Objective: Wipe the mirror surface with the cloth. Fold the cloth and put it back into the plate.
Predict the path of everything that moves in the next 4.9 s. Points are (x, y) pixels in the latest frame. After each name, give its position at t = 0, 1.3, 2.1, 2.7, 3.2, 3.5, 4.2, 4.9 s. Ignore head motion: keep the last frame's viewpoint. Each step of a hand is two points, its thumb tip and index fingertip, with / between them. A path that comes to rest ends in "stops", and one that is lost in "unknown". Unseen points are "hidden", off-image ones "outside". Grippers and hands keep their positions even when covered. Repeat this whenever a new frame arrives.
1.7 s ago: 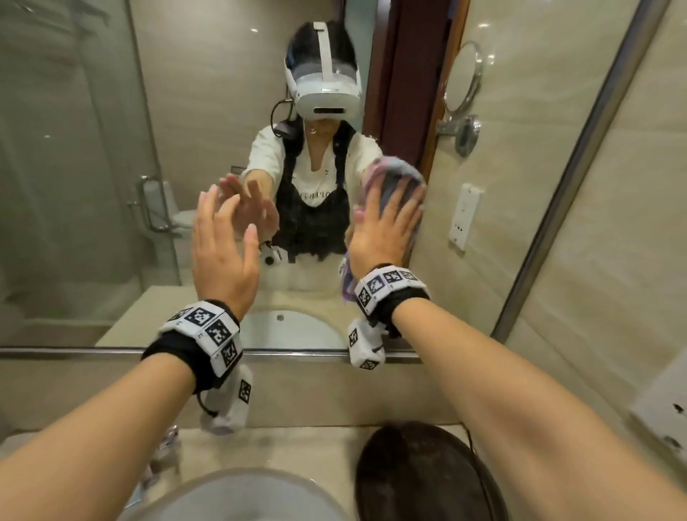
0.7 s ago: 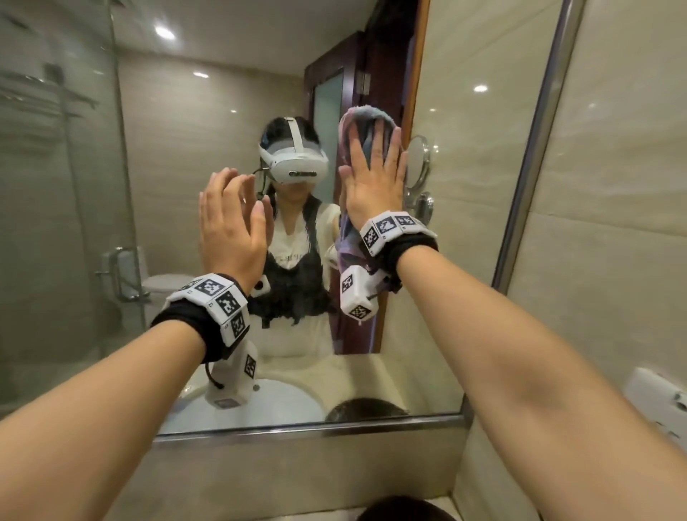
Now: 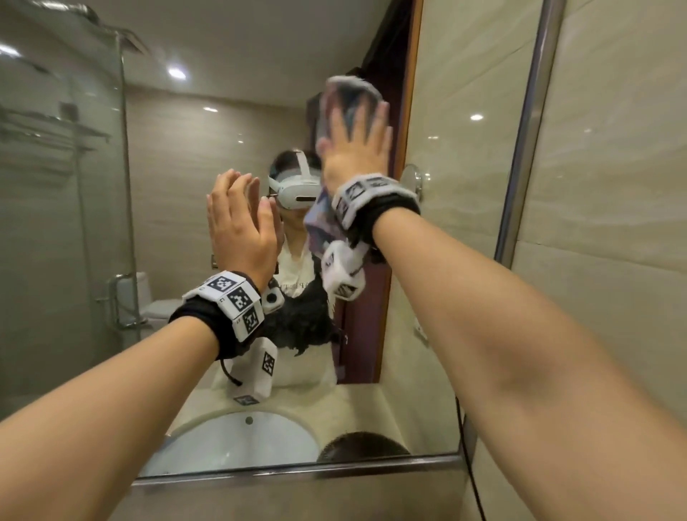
blue and pink cloth: (346, 140) (360, 450) (49, 472) outside outside outside outside outside
left hand: (261, 200)/(248, 178) (216, 434)/(206, 409) outside outside outside (80, 520)/(97, 509) outside outside
right hand: (321, 142)/(333, 100) (345, 467)/(378, 439) (12, 488)/(78, 457) outside outside outside/(95, 513) outside outside

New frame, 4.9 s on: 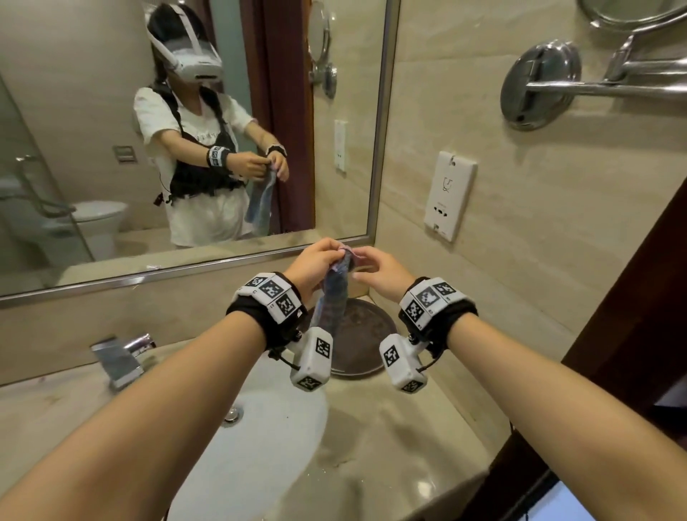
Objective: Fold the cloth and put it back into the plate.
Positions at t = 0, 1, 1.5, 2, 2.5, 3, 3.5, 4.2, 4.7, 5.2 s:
blue and pink cloth: (333, 295) (328, 310) (337, 318) (355, 350) (365, 444) (364, 437) (365, 436) (385, 359) (388, 426) (399, 435)
left hand: (343, 251)/(348, 253) (323, 241)/(323, 247) (309, 261)/(311, 266) (323, 325)/(324, 331) (304, 473)/(318, 466) (303, 420)/(311, 417) (318, 421)/(324, 414) (330, 366)/(334, 359) (356, 400)/(360, 400) (422, 400)/(424, 389)
right hand: (354, 276)/(348, 258) (352, 286)/(357, 277) (393, 296)/(393, 297) (412, 337)/(413, 331) (429, 482)/(432, 469) (411, 414)/(412, 414) (403, 413)/(404, 406) (441, 354)/(432, 350) (444, 414)/(447, 418) (441, 444)/(455, 453)

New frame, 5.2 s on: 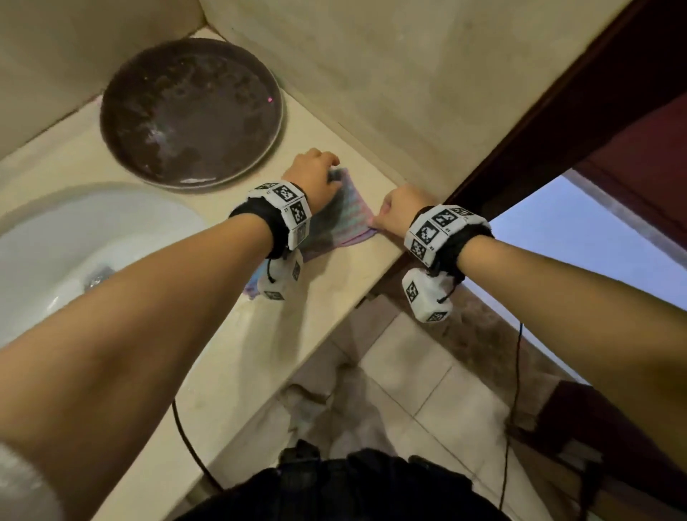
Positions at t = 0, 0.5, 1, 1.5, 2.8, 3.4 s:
blue and pink cloth: (319, 228) (314, 227) (254, 242) (257, 247) (176, 108) (182, 116)
left hand: (336, 179)/(335, 162) (322, 166)/(331, 168) (226, 204)/(231, 201) (201, 218)/(205, 210) (142, 105)/(117, 91) (164, 168)/(164, 160)
right hand: (368, 222)/(386, 224) (367, 223)/(368, 226) (275, 256)/(267, 257) (281, 204)/(279, 211) (195, 57)/(191, 65) (254, 126)/(246, 121)

